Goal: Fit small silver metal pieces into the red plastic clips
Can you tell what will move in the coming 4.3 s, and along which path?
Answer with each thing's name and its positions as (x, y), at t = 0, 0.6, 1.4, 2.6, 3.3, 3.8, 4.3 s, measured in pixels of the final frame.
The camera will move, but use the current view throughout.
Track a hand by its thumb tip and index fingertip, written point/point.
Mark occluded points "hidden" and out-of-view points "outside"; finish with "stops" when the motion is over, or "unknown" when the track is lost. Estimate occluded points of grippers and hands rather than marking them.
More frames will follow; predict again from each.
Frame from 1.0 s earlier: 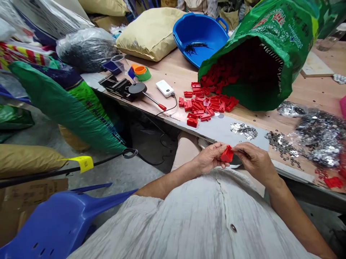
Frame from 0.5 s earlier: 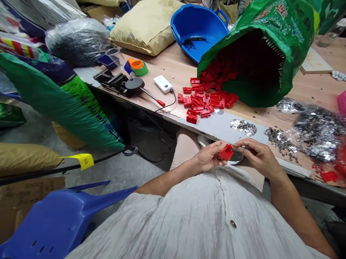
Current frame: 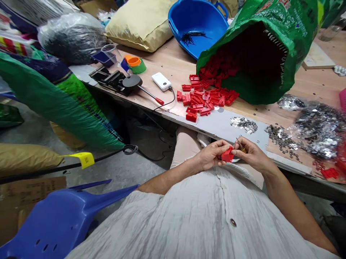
red plastic clip: (227, 155) (230, 151) (230, 150) (218, 138) (221, 136) (223, 137) (226, 138)
left hand: (231, 146)/(229, 150) (232, 144)/(234, 145) (232, 155)/(234, 148) (216, 137)/(218, 129) (221, 135)/(224, 126) (223, 137)/(227, 128) (228, 139)/(230, 131)
right hand: (232, 150)/(237, 151) (236, 148)/(241, 147) (237, 151)/(238, 149) (240, 127)/(240, 127) (230, 141)/(227, 141) (229, 146)/(229, 143) (230, 144)/(232, 143)

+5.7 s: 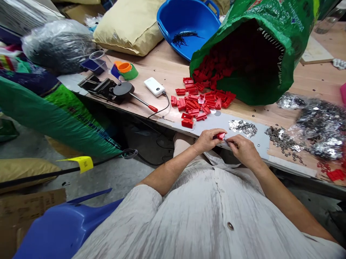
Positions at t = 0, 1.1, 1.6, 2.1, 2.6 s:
red plastic clip: (221, 136) (219, 136) (218, 140) (222, 147) (221, 149)
small yellow-handled metal tool: (229, 142) (228, 143) (234, 149) hidden hidden
left hand: (223, 142)/(228, 133) (224, 142)/(226, 134) (224, 144)/(223, 138) (220, 142)/(221, 145) (220, 143)/(220, 146)
right hand: (230, 143)/(225, 142) (228, 143)/(224, 142) (233, 150)/(229, 139) (229, 153)/(223, 141) (227, 154)/(222, 145)

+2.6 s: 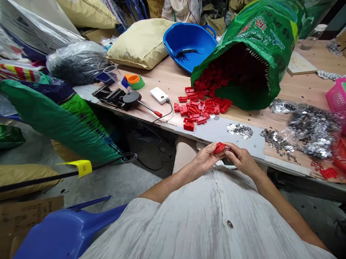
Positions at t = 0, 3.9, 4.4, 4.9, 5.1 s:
left hand: (218, 143)/(219, 145) (202, 143)/(205, 144) (201, 155)/(200, 153) (201, 155)/(203, 153) (202, 155)/(203, 154)
right hand: (225, 152)/(221, 145) (235, 158)/(234, 160) unknown

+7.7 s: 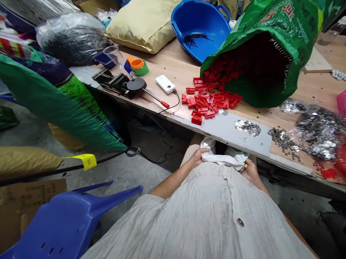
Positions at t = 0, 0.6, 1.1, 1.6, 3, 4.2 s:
red plastic clip: (197, 120) (197, 120) (196, 120) (206, 125) (227, 141) (232, 142)
small yellow-handled metal tool: (245, 165) (260, 168) (261, 157) (263, 144) hidden hidden
white woven sack: (223, 159) (226, 159) (230, 156) stops
left hand: (211, 150)/(210, 149) (205, 145)/(203, 141) (202, 125)/(197, 116) (211, 128)/(206, 120) (229, 140)/(227, 133) (238, 149)/(233, 135)
right hand: (241, 157)/(245, 162) (250, 163)/(251, 165) (255, 167)/(253, 163) (258, 145)/(255, 142) (270, 137)/(269, 137) (274, 136)/(271, 132)

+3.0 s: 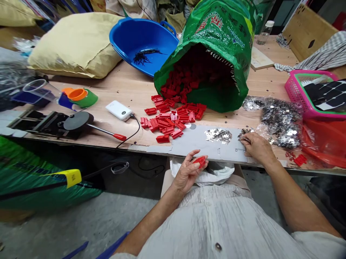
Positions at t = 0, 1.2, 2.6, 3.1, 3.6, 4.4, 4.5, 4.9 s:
red plastic clip: (200, 162) (206, 161) (205, 160) (201, 163) (204, 167) (204, 167) (204, 167) (207, 170)
small yellow-handled metal tool: hidden hidden (232, 149) (218, 160) (217, 166) (219, 162) (219, 162) (222, 163)
left hand: (199, 164)/(198, 152) (212, 172)/(205, 154) (209, 171)/(203, 152) (205, 168)/(198, 152) (214, 175)/(207, 163) (213, 173)/(207, 163) (214, 173)/(207, 163) (215, 174)/(211, 165)
right hand: (243, 141)/(242, 140) (246, 140)/(243, 136) (231, 151)/(231, 150) (218, 164)/(217, 162) (214, 167)/(210, 166) (210, 164)/(213, 162) (210, 164)/(213, 162) (210, 166)/(216, 163)

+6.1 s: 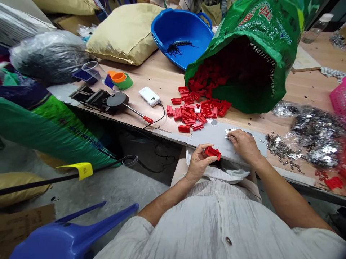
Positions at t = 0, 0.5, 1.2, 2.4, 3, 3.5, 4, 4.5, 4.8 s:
red plastic clip: (212, 153) (211, 152) (213, 153) (215, 149) (218, 151) (214, 145) stops
small yellow-handled metal tool: hidden hidden hidden (231, 155) (233, 154) (227, 149) (224, 150) (222, 151) (231, 150)
left hand: (218, 158)/(213, 146) (217, 157)/(213, 144) (220, 159)/(215, 146) (219, 154)/(216, 139) (222, 157)/(220, 144) (220, 152)/(219, 142) (220, 152)/(222, 143) (221, 151)/(221, 144) (223, 153)/(219, 143)
right hand: (230, 137)/(227, 136) (229, 138)/(226, 136) (234, 140)/(229, 140) (227, 156)/(222, 156) (227, 159)/(229, 154) (228, 152)/(223, 147) (226, 152)/(221, 150) (223, 151)/(220, 152) (231, 153)/(227, 149)

